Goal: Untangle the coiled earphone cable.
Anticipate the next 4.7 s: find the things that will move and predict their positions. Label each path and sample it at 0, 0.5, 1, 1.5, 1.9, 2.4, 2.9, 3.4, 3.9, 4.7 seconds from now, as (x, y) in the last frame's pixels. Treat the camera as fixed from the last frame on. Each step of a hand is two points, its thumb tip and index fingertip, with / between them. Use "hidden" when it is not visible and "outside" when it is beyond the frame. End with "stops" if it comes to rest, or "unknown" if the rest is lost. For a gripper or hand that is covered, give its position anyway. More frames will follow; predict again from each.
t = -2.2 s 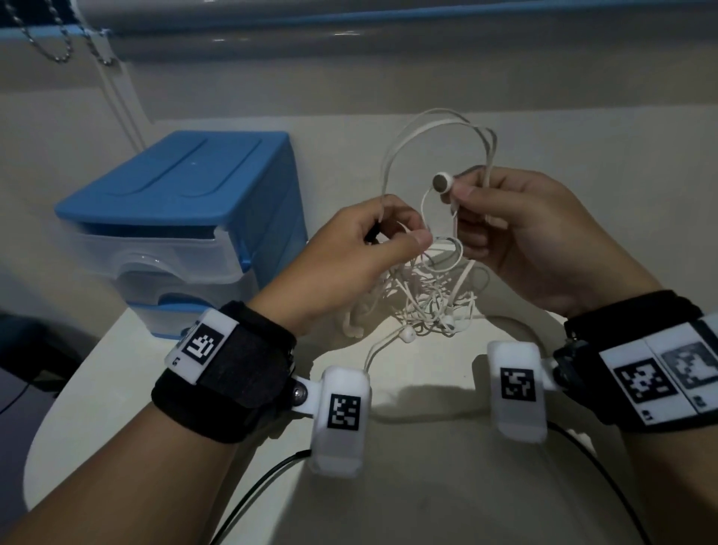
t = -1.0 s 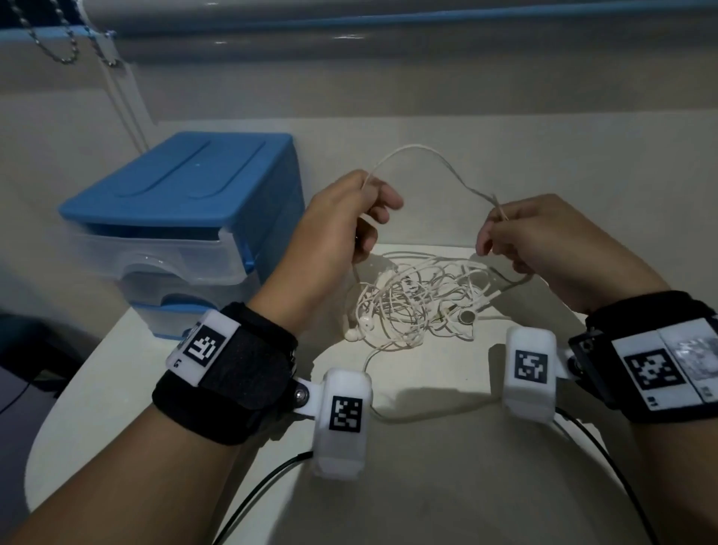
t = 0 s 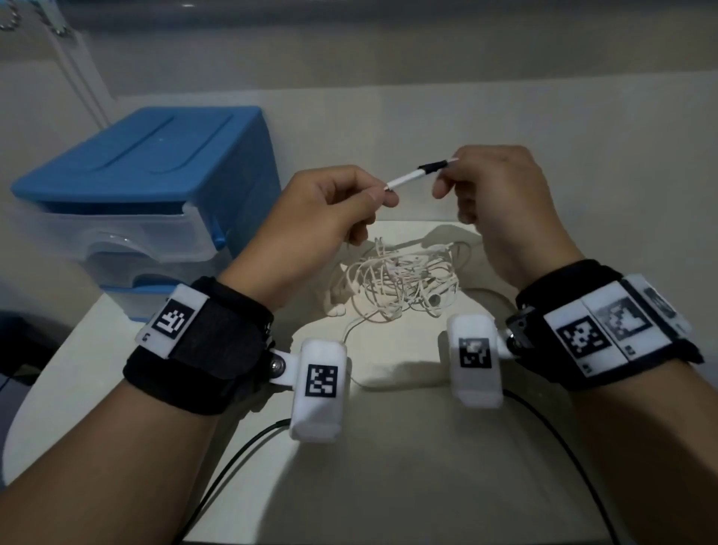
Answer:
white earphones with black tape: (429, 202) (417, 232) (426, 224) (442, 209) (453, 212) (436, 271) (473, 219) (430, 265) (460, 222) (450, 254)
tangled white earphone bundle: (398, 279) (390, 283) (387, 285) (388, 279) (380, 268) (375, 267) (370, 265) (372, 259) (365, 265) (371, 271)
left hand: (373, 195)/(389, 202) (384, 202)/(387, 212) (378, 180)/(390, 190) (380, 188)/(390, 202) (378, 188)/(390, 187) (392, 194)/(394, 200) (389, 190)/(401, 211) (383, 189)/(387, 197) (366, 188)/(374, 209) (380, 196)/(393, 214)
right hand: (446, 173)/(436, 196) (388, 186)/(394, 211) (446, 170)/(441, 160) (502, 138)/(484, 137) (487, 173)/(463, 146) (414, 174)/(406, 203) (556, 103)/(555, 113) (390, 188)/(389, 201) (517, 113)/(510, 121) (409, 166)/(417, 206)

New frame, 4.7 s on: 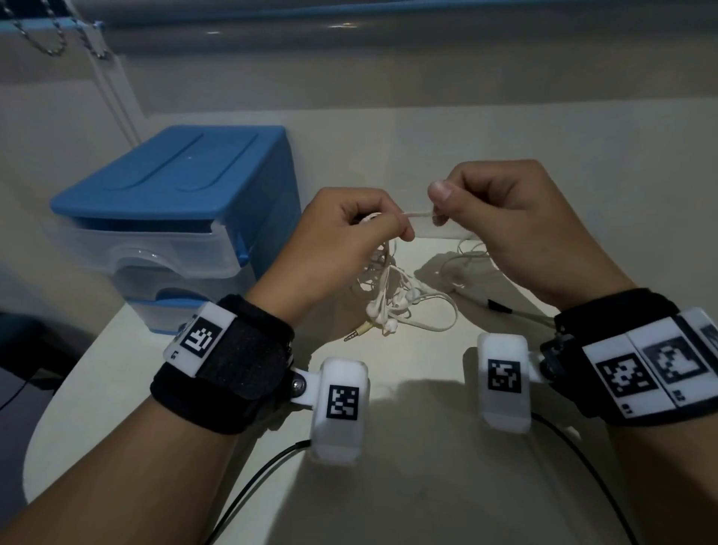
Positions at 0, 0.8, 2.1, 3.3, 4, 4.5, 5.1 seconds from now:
white earphones with black tape: (471, 275) (483, 264) (480, 253) (484, 267) (478, 278) (494, 256) (461, 258)
tangled white earphone bundle: (390, 290) (386, 282) (385, 279) (419, 267) (434, 294) (451, 293) (431, 320)
left hand: (401, 216)/(414, 234) (388, 218)/(401, 231) (396, 206)/(418, 213) (384, 217)/(416, 208) (434, 267)/(430, 244) (438, 308)/(418, 294) (405, 321)/(417, 311)
right hand: (431, 187)/(438, 226) (549, 134)/(535, 135) (512, 208)/(489, 137) (498, 134)/(479, 169) (434, 188)/(415, 208) (534, 123)/(517, 136) (462, 222)/(452, 228)

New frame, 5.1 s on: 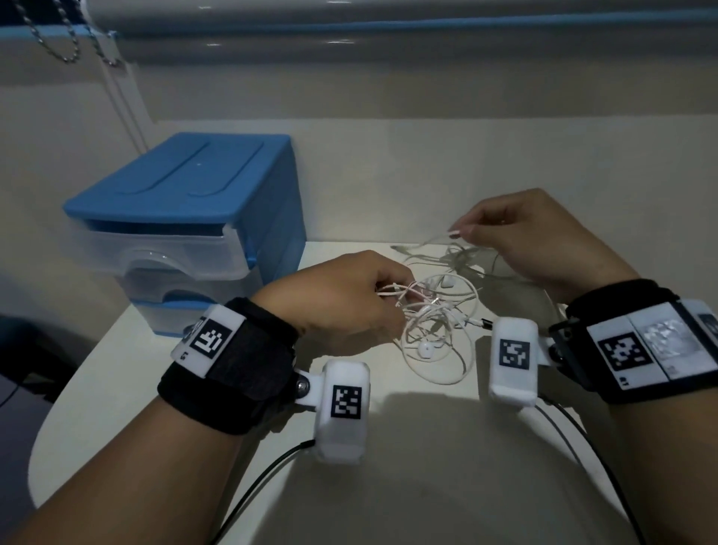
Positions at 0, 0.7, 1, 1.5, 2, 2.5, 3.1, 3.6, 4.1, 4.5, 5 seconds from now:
white earphones with black tape: (460, 264) (453, 294) (444, 298) (481, 265) (492, 202) (460, 287) (482, 307) (470, 298) (500, 249) (442, 255) (404, 286)
tangled white earphone bundle: (432, 324) (418, 372) (414, 398) (389, 396) (391, 410) (385, 401) (387, 414) (379, 425) (361, 436) (359, 430) (359, 430)
left hand: (406, 325)/(418, 315) (411, 383)/(405, 350) (404, 429)/(390, 357) (363, 409)/(365, 369) (418, 360)/(382, 358) (389, 287)/(385, 309) (406, 403)/(422, 373) (387, 420)/(424, 397) (375, 425)/(411, 411) (391, 392)/(413, 357) (371, 403)/(396, 353)
right hand: (461, 229)/(451, 235) (506, 346)/(446, 296) (492, 313)/(471, 306) (492, 210)/(488, 214) (493, 130)/(478, 134) (496, 259)/(487, 271) (494, 359)/(457, 284) (497, 297)/(505, 306) (515, 174)/(524, 186) (447, 182)/(445, 186) (449, 353)/(422, 282)

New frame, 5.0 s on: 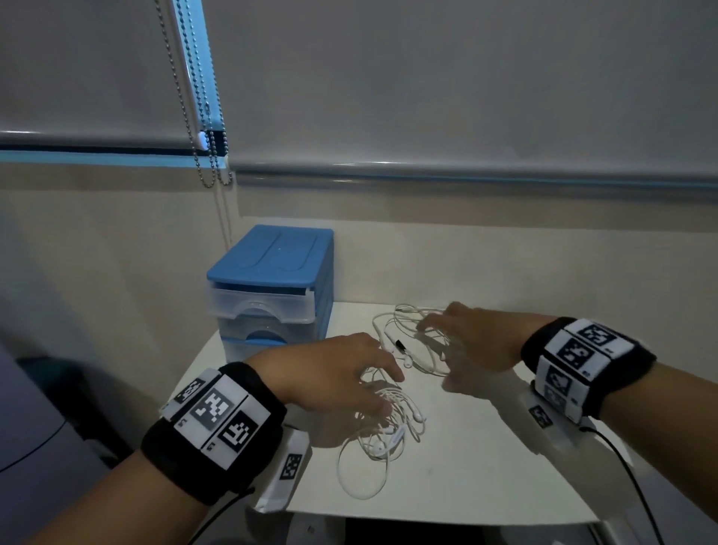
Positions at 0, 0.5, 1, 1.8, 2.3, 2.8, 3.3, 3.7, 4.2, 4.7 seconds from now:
white earphones with black tape: (409, 335) (398, 328) (414, 327) (429, 320) stops
tangled white earphone bundle: (381, 427) (381, 427) (381, 427) (380, 413) (414, 353) (412, 358) (422, 345) (419, 349) (426, 356) (413, 358)
left hand: (394, 405)/(408, 377) (394, 420)/(403, 407) (379, 388)/(394, 370) (368, 404)/(360, 397) (403, 307)/(408, 323) (409, 309)/(421, 315) (378, 269)/(408, 299) (389, 286)/(405, 314) (409, 300)/(418, 299) (416, 300)/(417, 306)
right hand: (443, 383)/(422, 333) (419, 320)/(419, 322) (451, 350)/(426, 311) (410, 424)/(409, 410) (438, 336)/(431, 337) (422, 337)/(423, 340) (477, 286)/(473, 298) (496, 285)/(484, 295) (469, 290)/(448, 302) (436, 271)/(424, 265)

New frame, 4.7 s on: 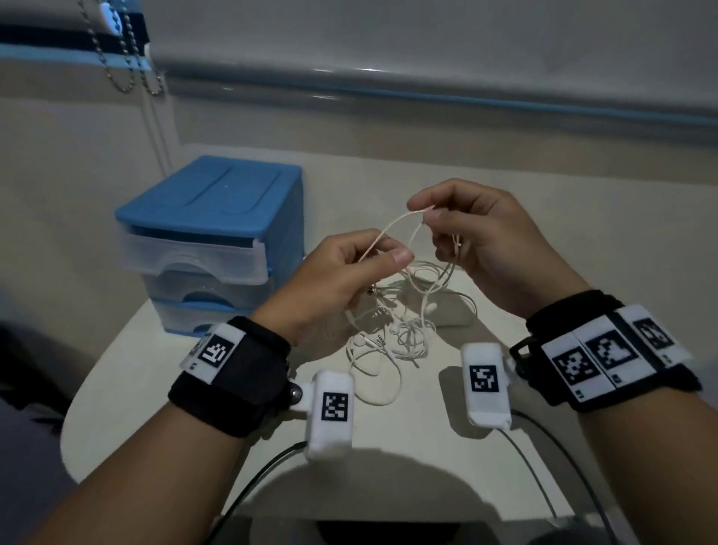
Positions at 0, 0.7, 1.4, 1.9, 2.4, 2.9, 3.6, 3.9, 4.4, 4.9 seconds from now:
tangled white earphone bundle: (395, 326) (382, 323) (387, 325) (393, 314) (392, 307) (388, 306) (390, 315) (408, 306) (402, 301) (404, 309)
left hand: (402, 256)/(402, 264) (385, 266)/(398, 273) (378, 275)/(399, 264) (380, 279)/(402, 258) (372, 274)/(398, 232) (356, 228)/(381, 217) (377, 236)/(391, 201) (371, 232)/(387, 229) (339, 215)/(369, 226) (326, 203)/(367, 215)
right hand: (428, 221)/(414, 211) (392, 222)/(385, 200) (396, 291)/(401, 284) (439, 232)/(446, 232) (456, 230)/(456, 230) (460, 238)/(457, 242) (404, 269)/(403, 282) (470, 232)/(478, 242) (526, 214)/(527, 230) (487, 221)/(496, 234)

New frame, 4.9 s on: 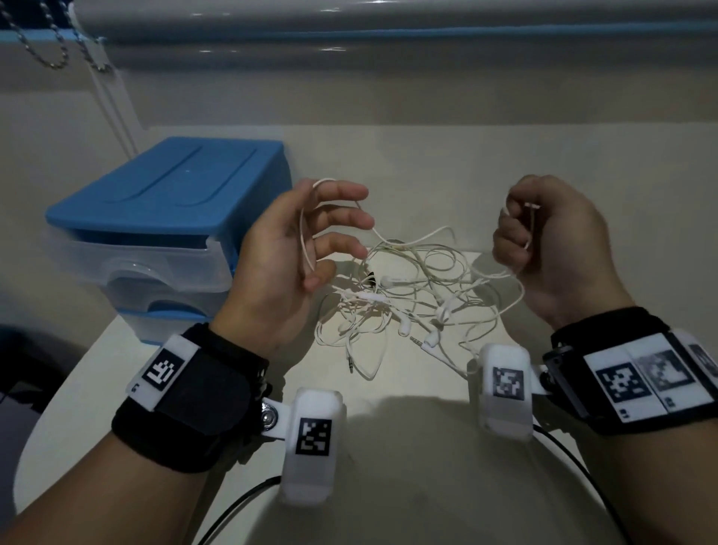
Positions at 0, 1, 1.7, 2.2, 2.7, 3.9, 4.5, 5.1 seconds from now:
tangled white earphone bundle: (409, 309) (383, 329) (391, 316) (397, 316) (395, 325) (395, 309) (387, 309) (387, 314)
left hand: (307, 184)/(359, 196) (378, 212)/(420, 176) (397, 249)/(420, 256) (392, 241)/(413, 202) (402, 252)/(414, 209) (383, 234)/(393, 237) (378, 234)/(386, 234) (374, 227)/(373, 228)
right hand: (513, 193)/(526, 209) (364, 294)/(365, 304) (537, 146)/(530, 150) (499, 193)/(519, 174) (411, 250)/(390, 223) (465, 202)/(460, 218) (449, 204)/(459, 191) (387, 281)/(395, 274)

